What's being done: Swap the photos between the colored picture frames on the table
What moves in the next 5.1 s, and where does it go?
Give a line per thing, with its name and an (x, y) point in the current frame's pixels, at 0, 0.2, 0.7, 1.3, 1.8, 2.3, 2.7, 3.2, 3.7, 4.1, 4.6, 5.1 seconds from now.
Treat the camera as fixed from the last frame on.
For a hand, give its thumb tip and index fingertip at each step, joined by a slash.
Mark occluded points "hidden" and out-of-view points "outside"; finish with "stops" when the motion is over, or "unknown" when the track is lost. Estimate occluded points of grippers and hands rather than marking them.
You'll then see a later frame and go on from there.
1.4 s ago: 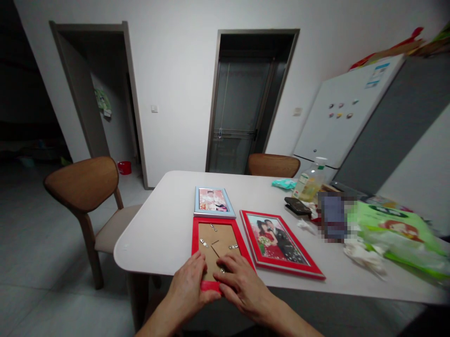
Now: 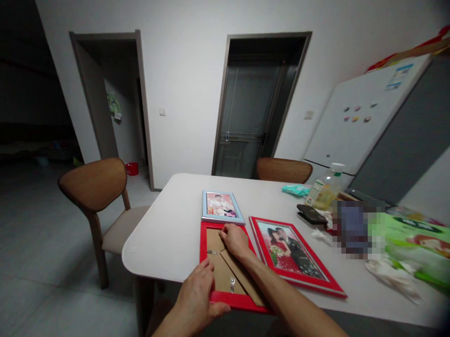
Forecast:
red picture frame with purple photo: (231, 265) (230, 264) (231, 260) (288, 242) (288, 246) (291, 249) stops
light blue picture frame: (221, 206) (221, 206) (221, 206) (221, 206) (221, 206) (221, 204) (219, 218) (231, 242) (222, 262) stops
brown backing board with stand: hidden hidden hidden hidden hidden hidden hidden (231, 242) (222, 262) stops
pink photo with cream printed back: (221, 206) (221, 206) (221, 206) (221, 206) (221, 206) (221, 203) (219, 217) hidden hidden hidden hidden hidden
left hand: (227, 314)/(219, 287) (225, 315)/(218, 284) (232, 299)/(245, 285) (279, 264)/(262, 232) (272, 271)/(264, 247) (227, 245)/(219, 232) (216, 228)/(217, 225) (227, 281)/(237, 260) (237, 306)/(241, 295) (231, 311)/(237, 291) (215, 311)/(212, 291) (213, 312)/(210, 292)
right hand: (222, 231)/(224, 234) (222, 228)/(225, 232) (259, 237)/(254, 235) (306, 240)/(298, 230) (305, 239)/(300, 233) (228, 224)/(224, 216) (226, 242)/(220, 232) (252, 229)/(241, 218) (248, 265)/(242, 252) (244, 261)/(241, 262) (236, 260)/(230, 255) (220, 279)/(215, 280)

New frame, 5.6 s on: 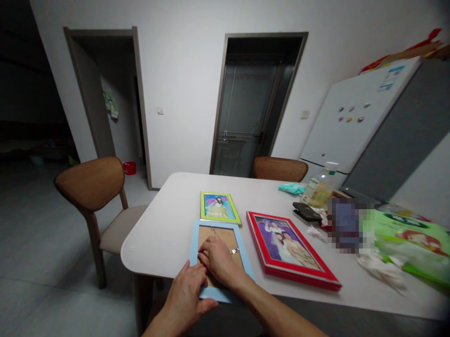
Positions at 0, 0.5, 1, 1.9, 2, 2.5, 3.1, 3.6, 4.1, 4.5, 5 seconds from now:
brown backing board with stand: (219, 256) (221, 259) (222, 260) (193, 246) (182, 247) (172, 248) stops
pink photo with cream printed back: hidden hidden hidden (223, 258) (223, 258) (223, 258) (221, 258) (224, 250) (192, 243) (193, 252) (194, 251)
left hand: (214, 305)/(210, 288) (215, 306)/(214, 273) (215, 308)/(215, 274) (176, 248)/(174, 235) (166, 250)/(164, 237) (156, 250)/(154, 239) (206, 281)/(210, 264) (244, 290)/(236, 253) (179, 251)/(177, 238) (178, 266)/(174, 254) (199, 286)/(201, 258)
right hand: (202, 254)/(199, 256) (212, 234)/(212, 239) (218, 238)/(217, 233) (221, 248)/(218, 240) (233, 249)/(230, 241) (240, 254)/(237, 243) (239, 250)/(241, 234) (245, 238)/(245, 225) (247, 248)/(245, 234) (245, 252)/(242, 249) (215, 254)/(212, 236)

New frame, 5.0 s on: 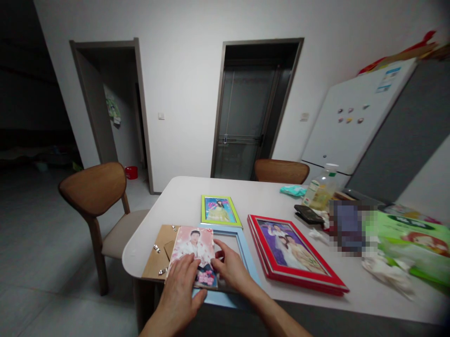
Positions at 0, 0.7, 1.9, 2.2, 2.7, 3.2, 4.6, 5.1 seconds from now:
brown backing board with stand: (167, 251) (167, 251) (170, 252) (170, 251) (205, 256) (226, 262) (222, 260) (221, 259)
pink photo with cream printed back: (195, 256) (222, 252) (222, 260) (225, 262) (225, 262) hidden hidden hidden
left hand: (200, 291)/(202, 263) (206, 258)/(200, 242) (182, 288)/(188, 259) (156, 280)/(159, 258) (203, 287)/(203, 261) (216, 290)/(216, 272) (221, 316)/(216, 282) (219, 310)/(216, 284)
right hand: (216, 259)/(213, 240) (236, 244)/(233, 232) (217, 254)/(215, 244) (175, 280)/(178, 261) (228, 281)/(218, 262) (243, 288)/(233, 269) (218, 234)/(217, 237) (219, 230)/(218, 233)

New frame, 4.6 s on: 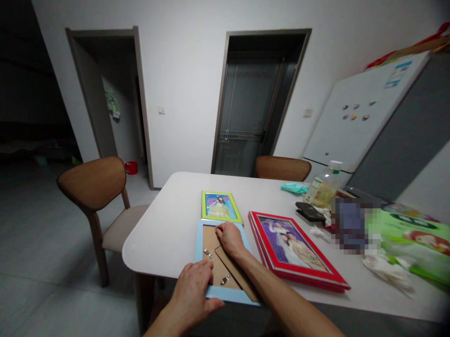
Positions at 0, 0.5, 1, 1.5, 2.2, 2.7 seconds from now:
left hand: (220, 311)/(216, 277) (219, 305)/(216, 280) (220, 306)/(218, 278) (220, 303)/(218, 278) (219, 301)/(218, 277) (223, 306)/(228, 284)
right hand: (218, 230)/(217, 233) (219, 226)/(218, 229) (208, 250)/(205, 253) (209, 251)/(208, 254) (228, 283)/(223, 286) (245, 257)/(237, 245)

